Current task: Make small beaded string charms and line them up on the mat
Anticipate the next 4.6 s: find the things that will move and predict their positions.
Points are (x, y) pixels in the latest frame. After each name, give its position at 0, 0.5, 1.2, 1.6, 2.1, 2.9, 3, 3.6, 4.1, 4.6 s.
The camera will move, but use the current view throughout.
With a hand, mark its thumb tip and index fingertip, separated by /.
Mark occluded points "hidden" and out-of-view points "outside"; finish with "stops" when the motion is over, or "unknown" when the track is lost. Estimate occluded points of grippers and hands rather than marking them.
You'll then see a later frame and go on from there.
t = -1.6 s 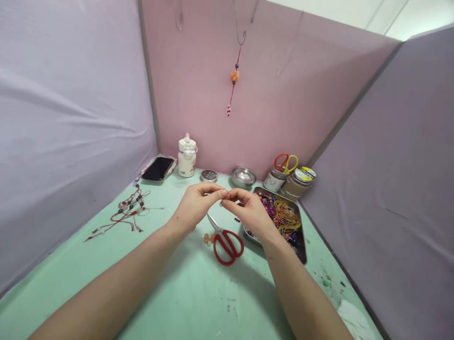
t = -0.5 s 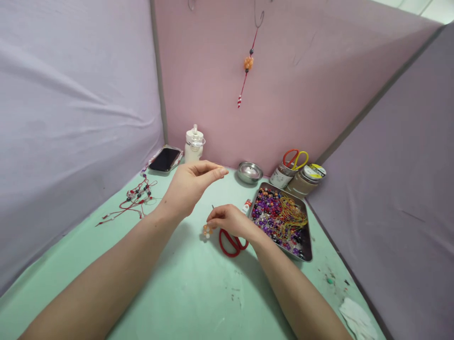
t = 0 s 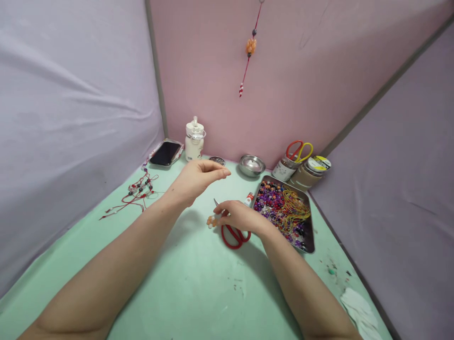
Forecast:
left hand: (232, 171)/(229, 174) (238, 178)/(236, 182) (246, 185)/(246, 187) (244, 178)/(241, 182) (239, 175)/(236, 177) (239, 173)/(235, 176) (239, 173)/(235, 176) (239, 173)/(235, 176) (248, 188)/(244, 192) (249, 196)/(246, 200)
right hand: (219, 222)/(214, 217) (238, 180)/(234, 178) (246, 175)/(244, 178) (247, 174)/(245, 177) (271, 178)/(269, 180) (265, 196)/(259, 194) (264, 196)/(259, 196) (265, 194)/(264, 193) (257, 177)/(257, 174) (251, 178)/(248, 174)

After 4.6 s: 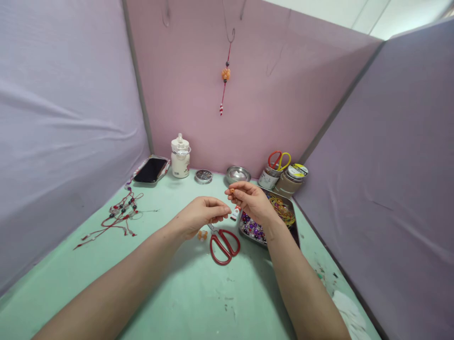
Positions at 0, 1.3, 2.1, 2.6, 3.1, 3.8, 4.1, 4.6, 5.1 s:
orange bead: (231, 191) (229, 199) (223, 193) (223, 192) (221, 191) stops
left hand: (233, 210)/(231, 214) (231, 207)/(231, 210) (228, 196)/(227, 198) (228, 196)/(227, 199) (226, 195)/(224, 196) stops
right hand: (233, 191)/(232, 187) (231, 199)/(230, 196) (269, 190)/(263, 190) (265, 206)/(261, 206) (259, 190)/(258, 190) (235, 189)/(234, 184) (235, 187)/(232, 182) (233, 188)/(233, 186) (235, 188)/(234, 182)

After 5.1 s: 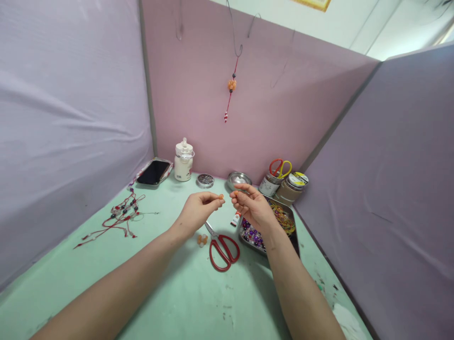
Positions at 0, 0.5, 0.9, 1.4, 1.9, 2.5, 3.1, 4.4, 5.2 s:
orange bead: (233, 195) (233, 194) (232, 196) (231, 198) (227, 198) stops
orange bead: hidden hidden hidden hidden hidden (234, 192) (234, 192) (229, 198) (227, 201)
right hand: (238, 193)/(237, 188) (237, 192)/(233, 188) (235, 194)/(232, 190) (234, 194)/(231, 191) (229, 197)/(228, 195) (235, 193)/(234, 189) (237, 193)/(234, 190) (231, 197)/(228, 195) (230, 197)/(227, 199)

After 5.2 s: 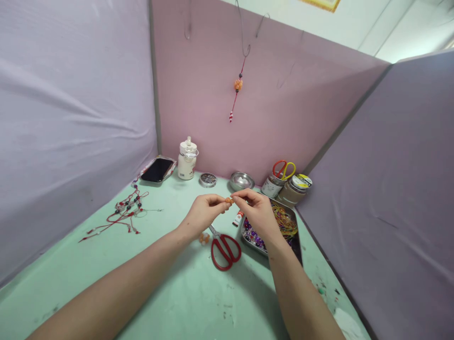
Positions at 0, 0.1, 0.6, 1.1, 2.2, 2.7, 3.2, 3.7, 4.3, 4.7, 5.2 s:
orange bead cluster on clear thread: (204, 238) (204, 238) (204, 238) (204, 238) (209, 237) (214, 238) (208, 231) (204, 232) stops
orange bead: (229, 200) (229, 201) (230, 206) (229, 210) hidden hidden hidden hidden hidden hidden hidden
left hand: (230, 204)/(231, 206) (231, 205)/(232, 207) (230, 209)/(231, 213) (228, 212)/(230, 217) (230, 210)/(232, 205) (236, 208)/(236, 210) (228, 191)/(226, 194) (222, 193)/(219, 196) (221, 195)/(218, 197) (228, 203)/(226, 205) (228, 198)/(224, 201)
right hand: (234, 197)/(231, 199) (234, 197)/(231, 198) (234, 199)/(230, 202) (231, 202)/(229, 207) (240, 193)/(238, 197) (243, 192)/(241, 193) (210, 232)/(200, 223) (195, 243)/(187, 245) (219, 209)/(216, 203) (228, 199)/(224, 197) (230, 197)/(229, 199)

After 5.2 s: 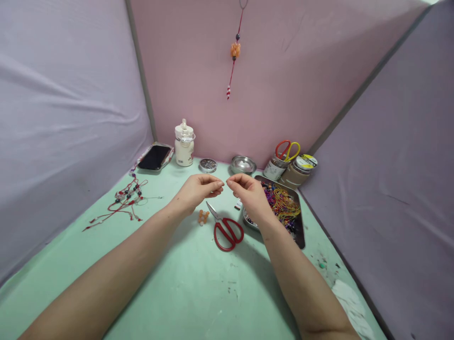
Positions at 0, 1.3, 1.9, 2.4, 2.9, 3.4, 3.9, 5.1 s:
small pearly bead: hidden hidden (248, 184) (235, 182) stops
left hand: (227, 182)/(224, 185) (227, 182)/(223, 185) (229, 188)/(226, 191) (229, 197)/(228, 200) stops
right hand: (229, 180)/(228, 183) (258, 210)/(259, 207) (249, 185)/(247, 181) (239, 185)/(238, 179) stops

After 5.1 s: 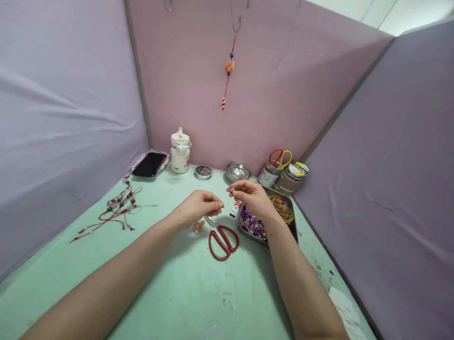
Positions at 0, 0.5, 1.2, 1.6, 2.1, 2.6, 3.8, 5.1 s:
small pearly bead: (231, 190) (231, 188) (230, 189) (229, 191) (228, 193) (226, 200) (221, 195) hidden
left hand: (225, 205)/(224, 208) (225, 205)/(224, 208) (227, 210)/(225, 213) (227, 211)/(225, 214) (226, 210)/(224, 213) (226, 204)/(226, 206) (223, 196)/(221, 199) (221, 188)/(223, 188)
right hand: (233, 192)/(232, 187) (234, 191)/(232, 186) (233, 192)/(230, 188) (231, 193)/(229, 189) (229, 196)/(226, 192) (227, 199)/(228, 197) (224, 190)/(226, 187) (226, 186)/(226, 184)

